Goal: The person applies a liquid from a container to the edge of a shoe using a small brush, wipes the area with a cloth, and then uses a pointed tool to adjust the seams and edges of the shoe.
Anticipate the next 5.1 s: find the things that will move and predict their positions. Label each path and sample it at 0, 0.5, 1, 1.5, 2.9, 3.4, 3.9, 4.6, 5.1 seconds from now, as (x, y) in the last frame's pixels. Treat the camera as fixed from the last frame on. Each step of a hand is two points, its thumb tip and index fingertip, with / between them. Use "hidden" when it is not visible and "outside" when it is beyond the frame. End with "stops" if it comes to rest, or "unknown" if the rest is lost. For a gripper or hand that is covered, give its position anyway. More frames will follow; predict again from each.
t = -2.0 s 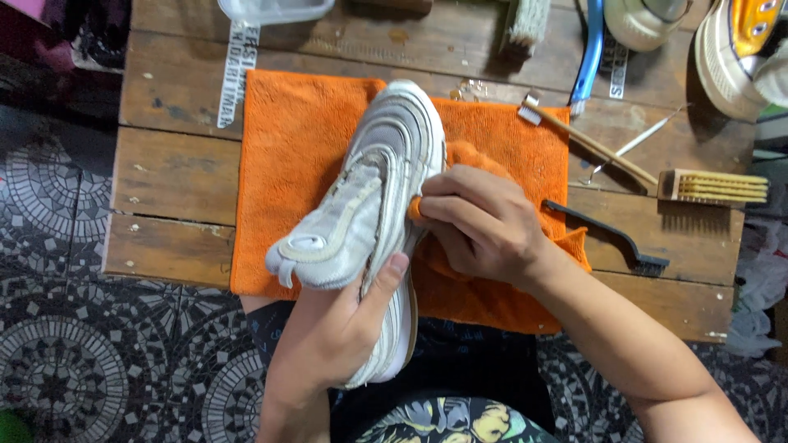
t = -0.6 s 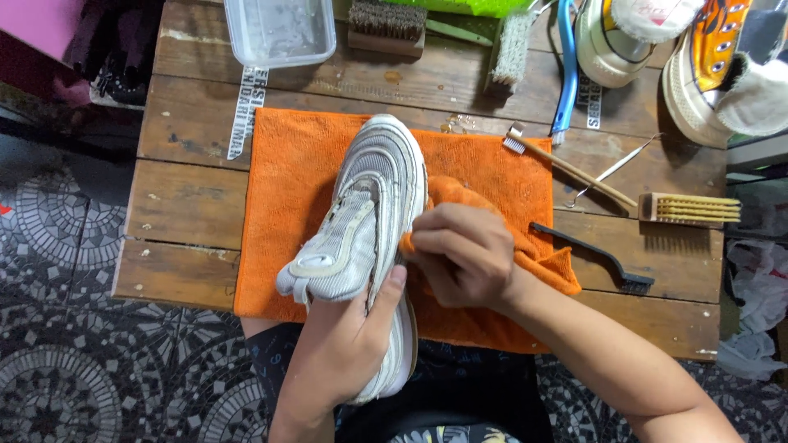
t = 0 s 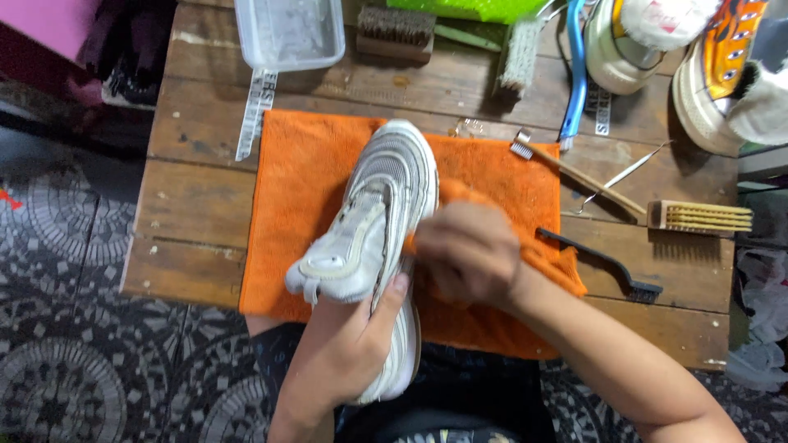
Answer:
white Nike sneaker: (373, 242) (374, 246) (375, 248) (368, 243) (373, 244) (375, 244) (380, 242) (307, 217) (304, 219)
crumpled orange wiping cloth: (486, 207) (503, 243) (510, 258) (498, 244) (482, 229) (502, 256) (479, 275) (473, 234) (466, 259)
left hand: (406, 279)/(390, 216) (409, 279)/(396, 218) (412, 283)/(398, 224) (403, 282)/(400, 226) (396, 300)/(399, 231) (407, 295)/(399, 227) (422, 292)/(411, 244) (263, 295)/(313, 246) (395, 246)/(305, 259)
right hand: (433, 248)/(419, 247) (419, 240)/(428, 235) (422, 214)/(423, 224) (413, 247)/(411, 252) (417, 275)/(410, 279) (423, 252)/(423, 255) (429, 199)/(437, 202) (477, 159)/(479, 167) (422, 204)/(430, 207)

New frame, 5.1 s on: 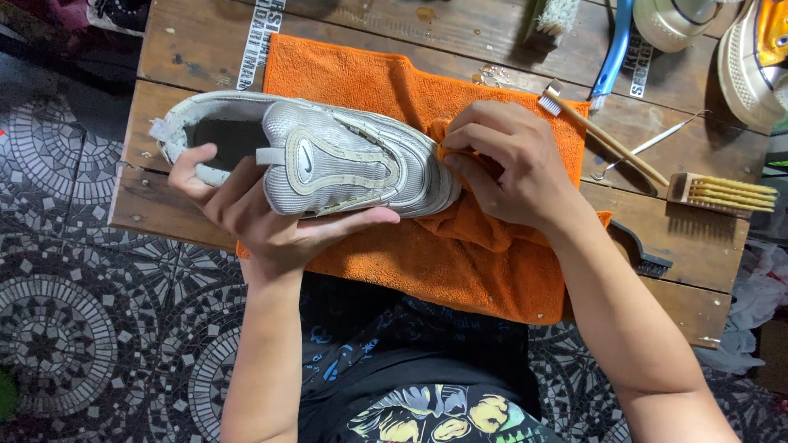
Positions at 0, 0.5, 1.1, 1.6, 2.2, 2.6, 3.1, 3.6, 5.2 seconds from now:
white Nike sneaker: (314, 156) (303, 147) (302, 149) (301, 146) (303, 148) (301, 148) (300, 146) (299, 146) (309, 149)
crumpled orange wiping cloth: (484, 215) (485, 182) (485, 162) (486, 159) (493, 191) (489, 185) (489, 193) (487, 194) (514, 190)
left hand: (410, 195)/(313, 200) (412, 182)/(422, 184) (412, 177)/(420, 176) (412, 177)/(420, 174) (411, 178)/(421, 179) (410, 178)/(418, 177) (408, 180)/(416, 180) (409, 180)/(418, 179) (429, 206)/(414, 189)
right hand: (442, 152)/(450, 156) (437, 172)/(442, 184) (440, 188)/(447, 203) (454, 187)/(447, 212) (457, 179)/(445, 198) (437, 183)/(441, 198) (438, 179)/(449, 195) (439, 177)/(446, 198) (513, 168)/(508, 152)

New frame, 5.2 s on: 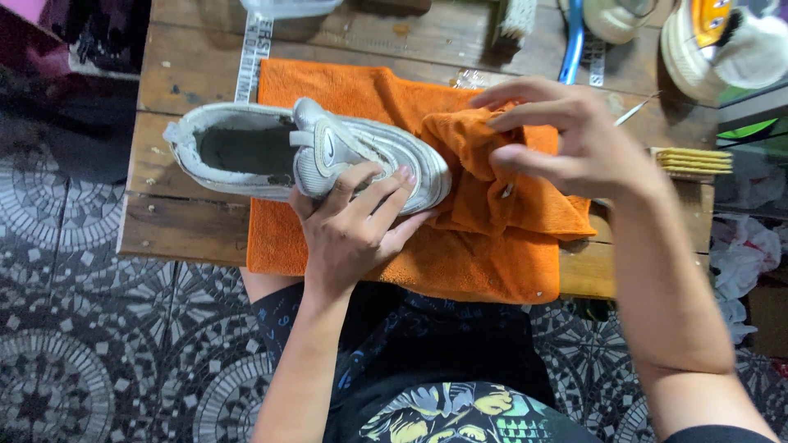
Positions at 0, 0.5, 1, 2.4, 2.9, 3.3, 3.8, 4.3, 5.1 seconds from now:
crumpled orange wiping cloth: (495, 178) (495, 178) (495, 178) (483, 162) (464, 168) (465, 174) (464, 172) (466, 174) (473, 169)
left hand: (426, 196)/(411, 181) (428, 204)/(411, 181) (428, 208)/(412, 183) (429, 204)/(412, 180) (424, 205)/(410, 183) (421, 206)/(404, 193) (427, 202)/(405, 193) (417, 192)/(409, 184) (399, 191)/(414, 179)

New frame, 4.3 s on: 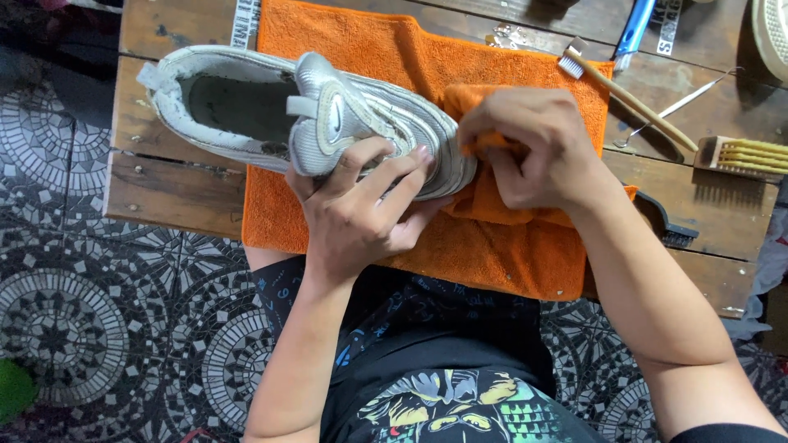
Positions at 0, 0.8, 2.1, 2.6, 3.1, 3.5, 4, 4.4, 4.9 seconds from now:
white Nike sneaker: (310, 119) (305, 120) (303, 118) (307, 118) (313, 119) (319, 123) (363, 99) (375, 120) (335, 102)
crumpled orange wiping cloth: (495, 160) (505, 157) (497, 159) (514, 153) (559, 149) (525, 141) stops
bamboo toothbrush: (630, 101) (630, 101) (630, 101) (630, 101) (642, 105) (651, 108) (665, 48) outside outside
left hand: (434, 177)/(426, 167) (413, 175)/(432, 161) (402, 181)/(433, 150) (440, 181)/(434, 151) (448, 183)/(436, 149) (389, 180)/(288, 134) (425, 134)/(359, 167) (445, 160)/(381, 178) (351, 135)/(326, 155)
right hand: (501, 146)/(470, 155) (485, 160)/(469, 165) (455, 183)/(475, 177) (485, 156)/(499, 144) (600, 45)/(632, 49) (621, 93)/(641, 94) (662, 85)/(671, 73) (707, 2)/outside (607, 11)/(585, 4)

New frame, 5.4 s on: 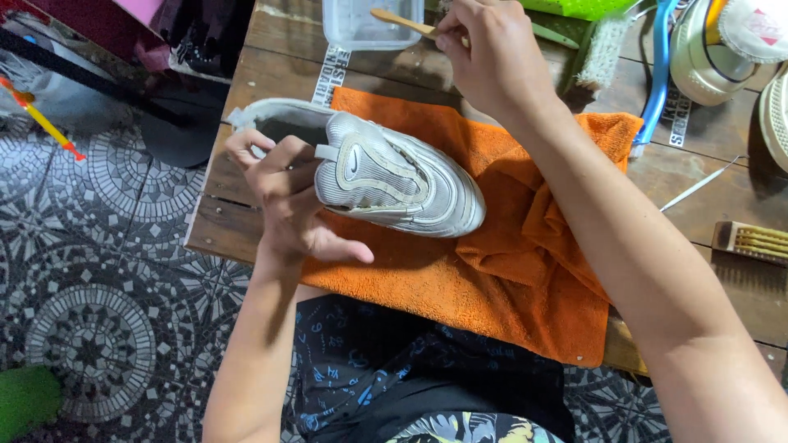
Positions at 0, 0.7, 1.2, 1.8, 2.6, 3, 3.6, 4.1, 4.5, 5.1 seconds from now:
white Nike sneaker: (366, 169) (349, 178) (363, 168) (365, 147) stops
bamboo toothbrush: (425, 28) (446, 47) (475, 120) (512, 211) (473, 214) (477, 210) (467, 211) (491, 210) stops
left hand: (370, 259)/(346, 195) (408, 220)/(306, 160) (388, 149)/(350, 157) (411, 219)/(342, 132) (410, 200)/(360, 149) (410, 198)/(358, 144) (411, 197)/(361, 149) (412, 198)/(351, 140) stops
right hand: (445, 34)/(443, 33) (466, 48)/(462, 52) (480, 60)/(483, 68) (543, 197)/(536, 199) (469, 215)/(510, 212) (471, 212)/(514, 210) (457, 211)/(502, 211) (479, 215)/(525, 207) (488, 213)/(528, 206) (477, 216)/(524, 206)

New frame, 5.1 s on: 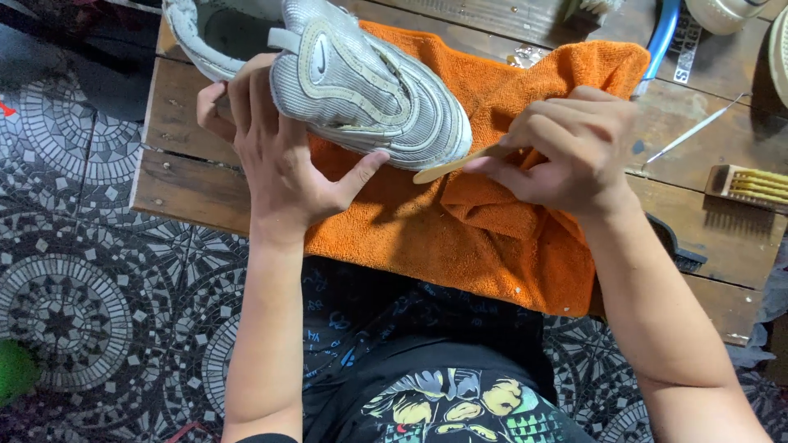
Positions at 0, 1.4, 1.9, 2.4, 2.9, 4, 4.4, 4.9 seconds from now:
bamboo toothbrush: (485, 154) (522, 113) (523, 108) (518, 107) (517, 103) (513, 145) (500, 150) (495, 148)
left hand: (391, 146)/(308, 67) (371, 131)/(309, 70) (371, 132)/(309, 68) (371, 132)/(309, 69) (369, 135)/(311, 73) (374, 134)/(307, 71) stops
right hand: (466, 164)/(518, 152) (514, 130)/(542, 113) (517, 121)/(546, 105) (510, 115)/(545, 106) (507, 103)/(550, 108) (494, 155)/(538, 142) (482, 158)/(531, 150) (470, 159)/(521, 151)

